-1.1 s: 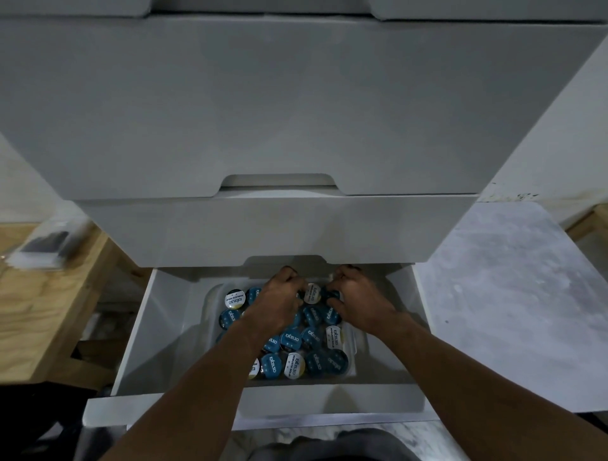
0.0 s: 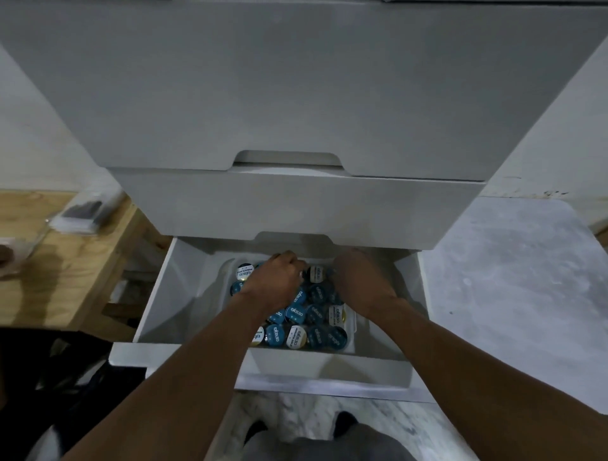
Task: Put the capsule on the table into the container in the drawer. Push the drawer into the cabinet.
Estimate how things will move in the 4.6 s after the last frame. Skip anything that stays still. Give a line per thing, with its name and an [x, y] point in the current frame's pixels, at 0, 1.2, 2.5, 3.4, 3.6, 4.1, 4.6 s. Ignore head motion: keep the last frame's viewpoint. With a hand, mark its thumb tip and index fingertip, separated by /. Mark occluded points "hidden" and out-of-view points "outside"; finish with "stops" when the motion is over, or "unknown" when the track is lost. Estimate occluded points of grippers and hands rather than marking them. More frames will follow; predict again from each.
white drawer: [285, 366] [283, 358] [291, 283] [287, 273] [287, 267] stops
left hand: [300, 275]/[304, 261] [225, 376]/[227, 355] [242, 277]/[243, 268] [253, 258]/[210, 212] [257, 253]/[210, 211] [263, 248]/[213, 211] [261, 253]/[215, 212]
right hand: [334, 274]/[336, 259] [316, 384]/[316, 361] [328, 276]/[324, 273] [310, 257]/[354, 214] [312, 249]/[356, 213] [315, 241]/[359, 214] [315, 242]/[357, 214]

